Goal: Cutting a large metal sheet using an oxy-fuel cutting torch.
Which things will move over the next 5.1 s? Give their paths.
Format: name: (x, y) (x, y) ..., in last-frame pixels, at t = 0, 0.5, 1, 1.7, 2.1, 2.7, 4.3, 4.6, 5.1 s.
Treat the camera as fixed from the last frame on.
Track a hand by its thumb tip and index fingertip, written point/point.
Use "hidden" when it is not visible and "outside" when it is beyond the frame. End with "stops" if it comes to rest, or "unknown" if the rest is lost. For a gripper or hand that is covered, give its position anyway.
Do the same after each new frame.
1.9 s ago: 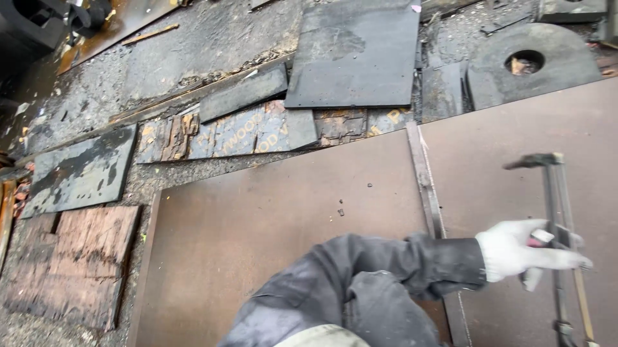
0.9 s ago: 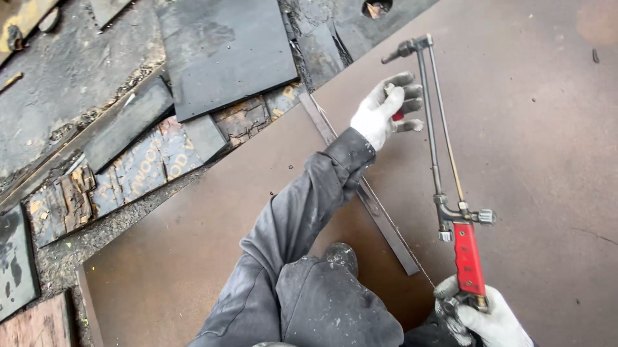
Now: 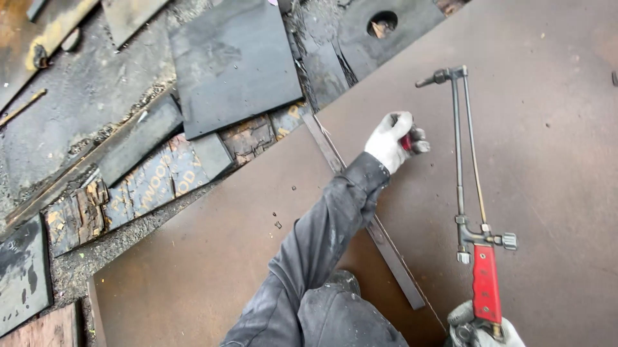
red-handled cutting torch: (473, 227) (478, 235) (484, 232) (499, 246) (504, 250) (502, 253) hidden hidden outside
small red lighter: (406, 141) (402, 115) (457, 248) (467, 259) (467, 260) (468, 264) hidden hidden hidden
left hand: (403, 108)/(408, 113) (396, 100)/(414, 108) (476, 251)/(480, 250) (483, 274)/(491, 262) (487, 282)/(497, 263) (489, 290)/(492, 263) outside/(486, 335) (391, 245)/(399, 235) outside
right hand: (469, 326)/(455, 313) (483, 337)/(459, 325) (484, 334)/(460, 320) outside/(473, 332) outside/(481, 332) outside/(479, 333) unknown

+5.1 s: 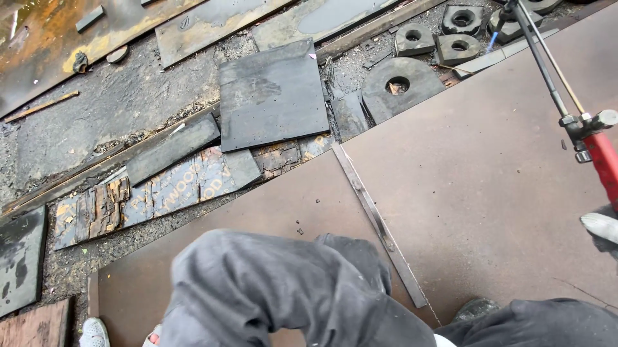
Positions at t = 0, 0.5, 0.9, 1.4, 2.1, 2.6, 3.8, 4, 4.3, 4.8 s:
red-handled cutting torch: (579, 125) (473, 175) (468, 192) (475, 205) (470, 197) (412, 194) stops
left hand: (506, 318)/(496, 301) (458, 244)/(451, 236) (470, 219)/(473, 213) (472, 220)/(480, 216) (460, 206)/(447, 180) (428, 201)/(426, 183) (412, 200)/(415, 182) stops
right hand: (547, 224)/(552, 231) (484, 251)/(482, 253) (464, 278)/(460, 273) (469, 293)/(471, 283) (460, 275)/(473, 271) (432, 250)/(441, 255) (432, 244)/(439, 249) stops

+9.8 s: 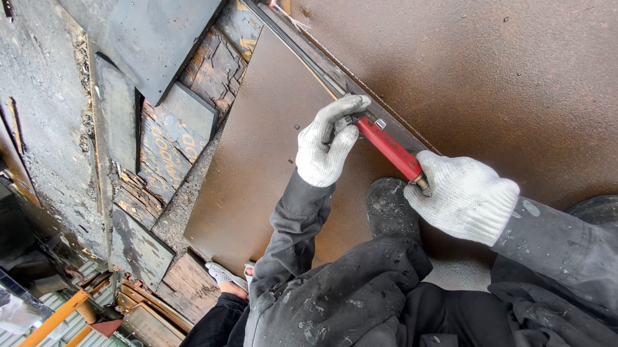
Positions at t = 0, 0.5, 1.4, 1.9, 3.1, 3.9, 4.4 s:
left hand: (352, 128)/(353, 103) (354, 129)/(354, 104) (362, 136)/(351, 113) (362, 137)/(351, 113) (360, 138)/(360, 115) (363, 138)/(359, 116) (367, 142)/(353, 114)

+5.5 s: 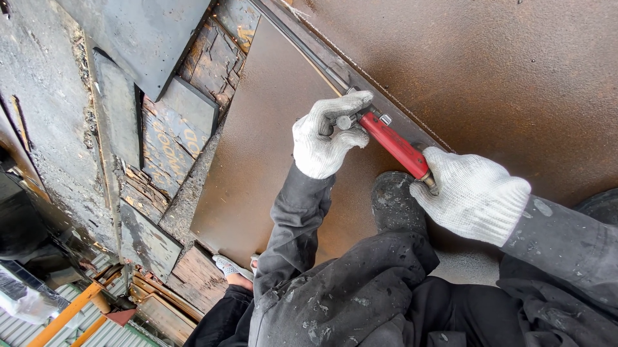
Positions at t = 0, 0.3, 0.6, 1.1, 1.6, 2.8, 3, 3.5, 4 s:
left hand: (364, 132)/(352, 106) (366, 132)/(354, 106) (367, 132)/(355, 105) (371, 137)/(356, 106) stops

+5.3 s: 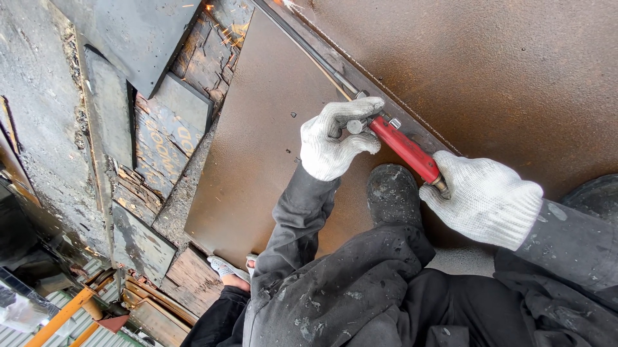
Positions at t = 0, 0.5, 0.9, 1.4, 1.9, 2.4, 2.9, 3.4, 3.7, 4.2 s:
right hand: (418, 193)/(436, 172) (418, 194)/(434, 171) (419, 193)/(437, 172) (420, 194)/(438, 171) (421, 196)/(439, 172) (422, 197)/(439, 175) (422, 198)/(441, 177) (424, 198)/(443, 178) (424, 199)/(443, 178) (425, 200)/(447, 182)

